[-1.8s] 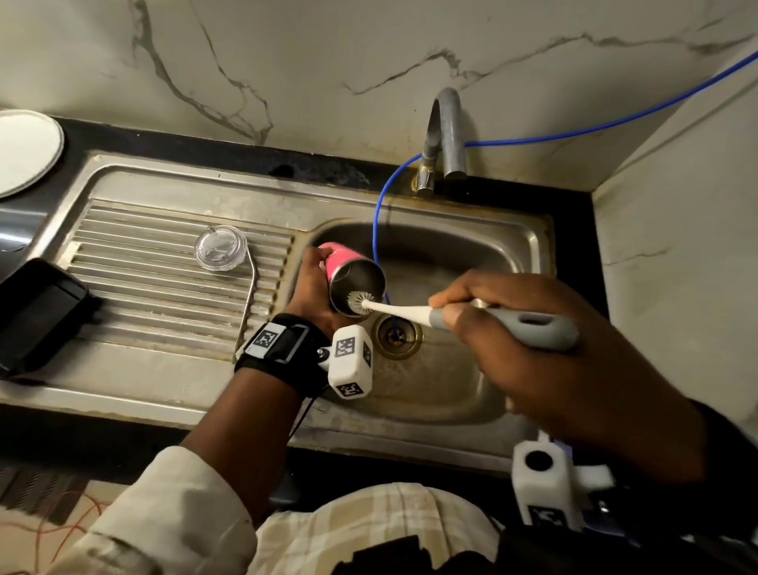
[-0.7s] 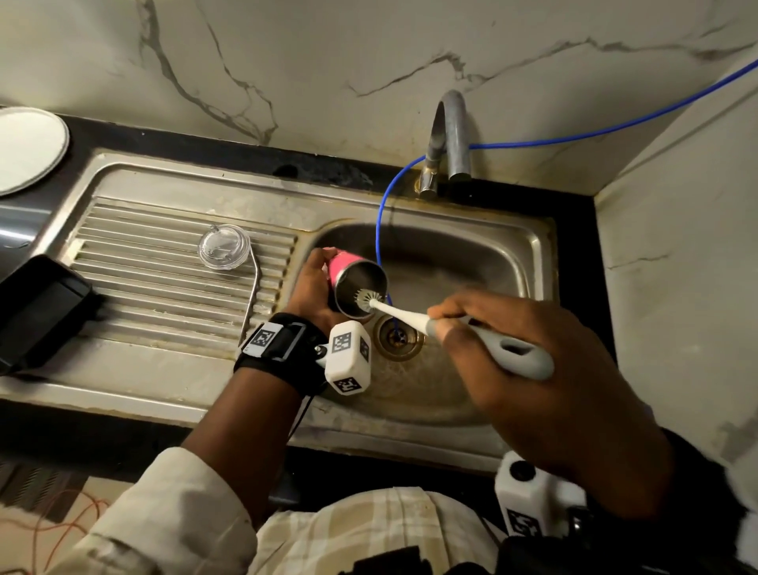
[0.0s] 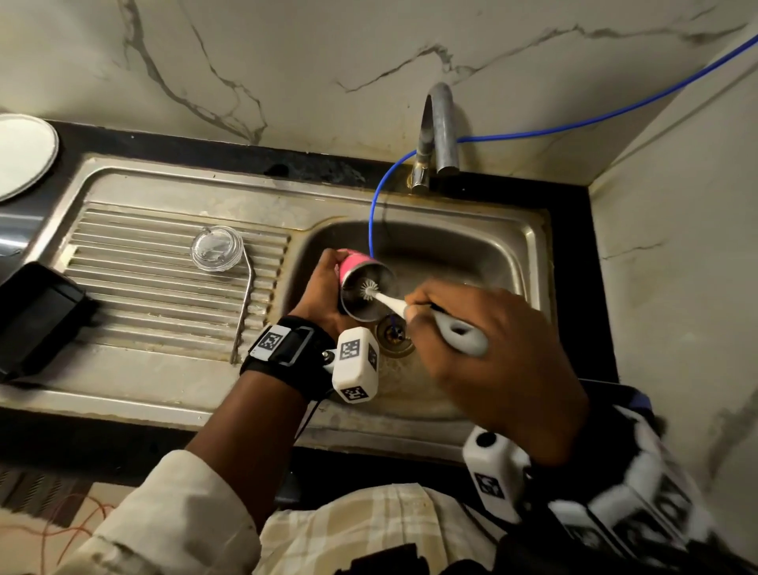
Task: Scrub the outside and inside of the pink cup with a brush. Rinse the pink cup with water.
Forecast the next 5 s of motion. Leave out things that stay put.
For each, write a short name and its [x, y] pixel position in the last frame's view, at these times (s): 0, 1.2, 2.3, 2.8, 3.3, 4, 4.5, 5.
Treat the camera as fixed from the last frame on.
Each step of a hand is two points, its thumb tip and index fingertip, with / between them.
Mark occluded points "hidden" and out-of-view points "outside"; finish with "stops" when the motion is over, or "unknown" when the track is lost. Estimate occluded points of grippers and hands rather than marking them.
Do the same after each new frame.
pink steel cup: [365, 286] [374, 290] [382, 296] [367, 286] [370, 288] [405, 284] [381, 278] [367, 271]
white and grey bottle brush: [412, 312] [420, 312] [414, 297] [417, 295] [602, 293] [577, 278] [579, 270] [579, 270]
left hand: [353, 251]/[381, 268] [361, 256]/[395, 279] [357, 269]/[376, 277] [350, 259]/[384, 278] [351, 255]/[381, 270] [403, 248]/[415, 268] [380, 247]/[387, 265] [366, 238]/[359, 264]
right hand: [415, 308]/[422, 322] [425, 311]/[431, 325] [416, 284]/[415, 305] [421, 280]/[423, 299] [665, 278]/[621, 280] [589, 330]/[562, 293] [442, 240]/[466, 186] [413, 229]/[421, 187]

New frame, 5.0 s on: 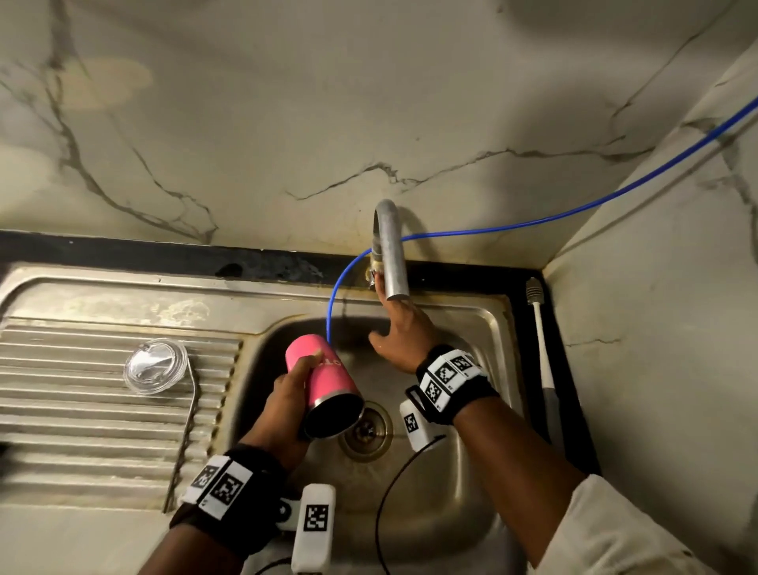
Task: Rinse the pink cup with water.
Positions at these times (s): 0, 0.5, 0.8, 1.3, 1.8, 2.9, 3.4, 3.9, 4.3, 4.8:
pink steel cup: [324, 383] [367, 356] [392, 348] [381, 351] [390, 336] [385, 343] [377, 360] [365, 350] [371, 344] [393, 332]
left hand: [321, 353]/[318, 369] [385, 366]/[369, 339] [403, 395]/[386, 312] [393, 395]/[391, 368] [404, 383]/[372, 343] [388, 387]/[375, 326] [383, 387]/[387, 363] [370, 351]/[381, 350] [366, 313]/[391, 325] [374, 313]/[402, 350]
right hand: [372, 332]/[378, 286] [371, 326]/[366, 326] [365, 332]/[372, 322] [354, 347]/[369, 309] [355, 331]/[388, 312] [387, 307]/[395, 310] [366, 325]/[393, 308] [368, 312]/[372, 293] [384, 307]/[372, 319] [366, 354]/[399, 304]

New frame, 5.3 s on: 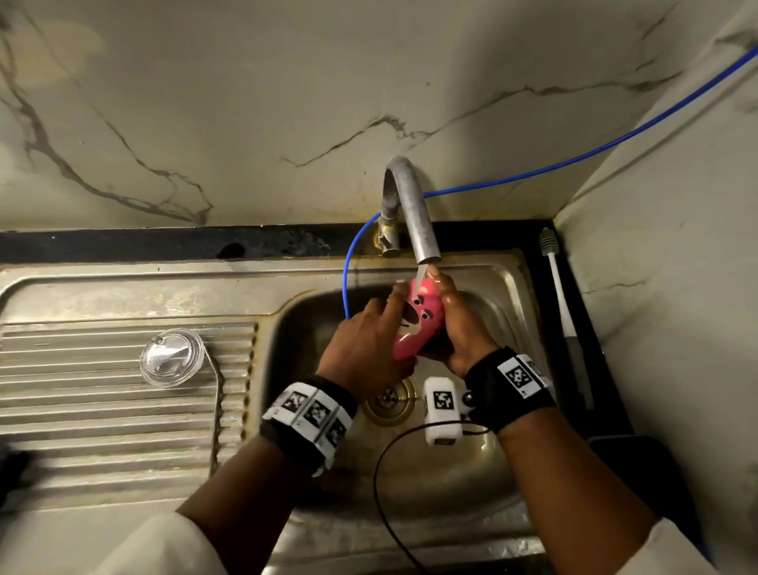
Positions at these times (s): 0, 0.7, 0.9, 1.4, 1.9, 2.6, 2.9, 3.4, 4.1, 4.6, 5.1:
pink steel cup: [420, 320] [407, 313] [405, 326] [404, 325] [396, 328] [409, 294] [403, 298] [401, 325] [403, 318] [416, 311] [424, 300]
left hand: [414, 359]/[399, 279] [418, 362]/[390, 318] [422, 373]/[385, 321] [406, 375]/[380, 328] [415, 330]/[390, 332] [386, 349]/[369, 322] [381, 356]/[360, 317] [397, 385]/[375, 319] [415, 352]/[387, 317] [436, 330]/[413, 285] [407, 312]/[392, 285]
right hand: [428, 272]/[403, 295] [382, 320]/[414, 282] [383, 339]/[408, 289] [383, 335]/[407, 287] [403, 304]/[373, 324] [382, 325]/[417, 264] [380, 326]/[414, 265] [384, 325]/[400, 280] [404, 289]/[408, 288] [432, 293]/[387, 297] [457, 286]/[428, 295]

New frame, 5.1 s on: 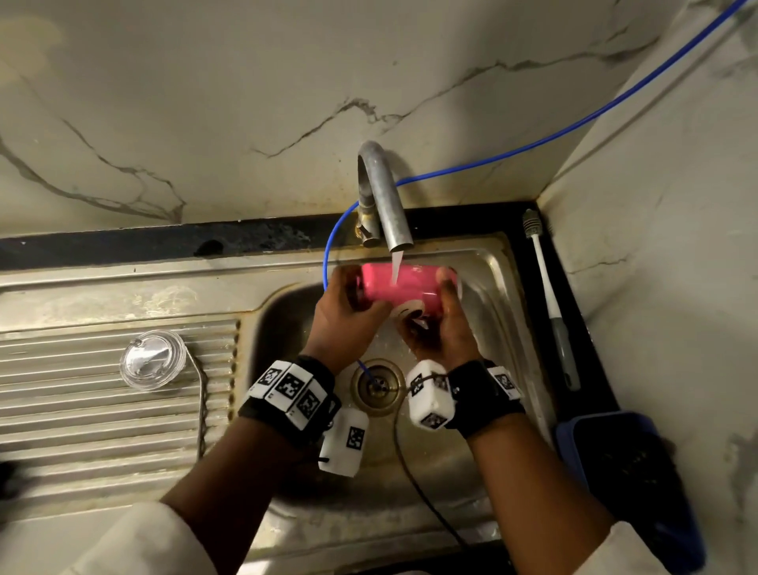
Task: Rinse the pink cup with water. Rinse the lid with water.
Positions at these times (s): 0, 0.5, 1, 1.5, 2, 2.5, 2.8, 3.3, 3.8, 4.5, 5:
pink steel cup: [405, 288] [391, 296] [385, 325] [384, 320] [263, 295] [186, 284] stops
clear round lid: [153, 360] [153, 360] [153, 360] [153, 360] [153, 360] [153, 360] [153, 360] [146, 360] [301, 333] [388, 285] [388, 281]
left hand: [388, 301]/[371, 274] [365, 229]/[368, 221] [364, 279]/[372, 278] [392, 359]/[367, 299] [282, 315]/[236, 268] [208, 294]/[157, 264] [204, 306]/[153, 274] [180, 387]/[142, 339] [341, 349]/[306, 299] [378, 228]/[376, 227] [371, 237]/[369, 255]
right hand: [437, 272]/[410, 283] [373, 325]/[394, 256] [388, 309]/[401, 284] [409, 314]/[362, 342] [387, 346]/[374, 362] [351, 343]/[347, 354] [348, 349]/[346, 354] [360, 348]/[357, 351] [336, 326]/[337, 324] [410, 281]/[401, 285] [412, 277]/[401, 280]

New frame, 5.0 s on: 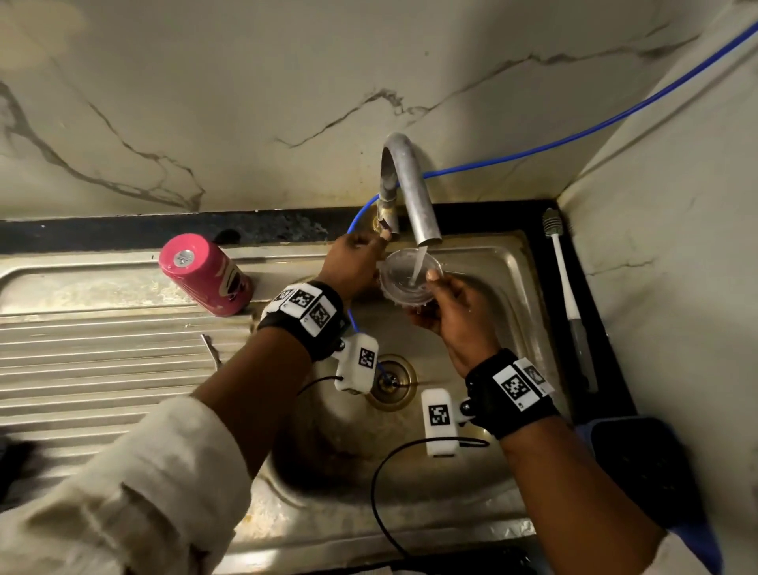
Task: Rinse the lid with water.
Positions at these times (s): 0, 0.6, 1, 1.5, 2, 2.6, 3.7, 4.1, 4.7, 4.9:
clear round lid: [410, 276] [423, 294] [393, 290] [404, 274] [404, 269] [397, 269] [401, 289] [426, 297] [402, 301] [412, 289]
left hand: [392, 231]/[388, 249] [407, 284]/[415, 274] [360, 278]/[381, 270] [369, 265]/[389, 268] [370, 259]/[390, 262] [360, 265]/[382, 263] [382, 271]/[393, 262] [408, 294]/[421, 273] [371, 285]/[390, 287] [398, 291]/[404, 273]
right hand: [433, 273]/[420, 276] [455, 267]/[413, 281] [420, 265]/[404, 278] [432, 248]/[409, 268] [433, 244]/[409, 265] [423, 247]/[403, 260] [401, 318]/[412, 297] [410, 318]/[449, 264] [396, 322]/[409, 267] [396, 318]/[420, 256]

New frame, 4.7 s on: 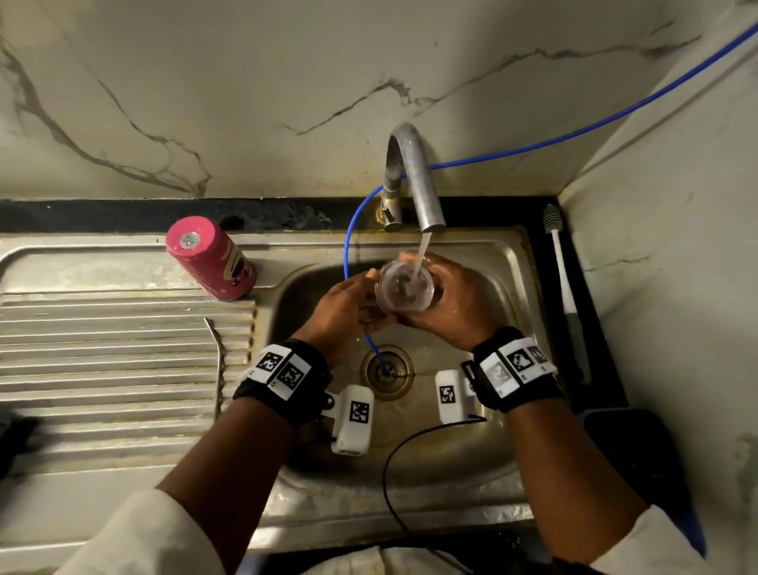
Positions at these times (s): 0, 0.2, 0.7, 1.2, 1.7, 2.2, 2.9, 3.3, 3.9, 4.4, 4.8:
clear round lid: [405, 287] [415, 275] [407, 272] [408, 262] [413, 263] [436, 273] [427, 280] [415, 276] [418, 277] [412, 292] [417, 257]
left hand: [374, 272]/[392, 275] [401, 279]/[407, 261] [386, 272]/[398, 255] [380, 269]/[410, 270] [392, 250]/[407, 270] [414, 254]/[408, 268] [376, 275]/[390, 282] [418, 279]/[404, 263] [388, 245]/[389, 255] [384, 219]/[388, 214] [389, 217]/[383, 212]
right hand: [398, 309]/[412, 256] [397, 305]/[422, 245] [397, 301]/[426, 246] [384, 289]/[419, 237] [436, 239]/[427, 275] [426, 264]/[427, 262] [402, 298]/[423, 250] [445, 255]/[392, 283] [429, 257]/[418, 257] [424, 268]/[411, 274] [435, 237]/[411, 244]

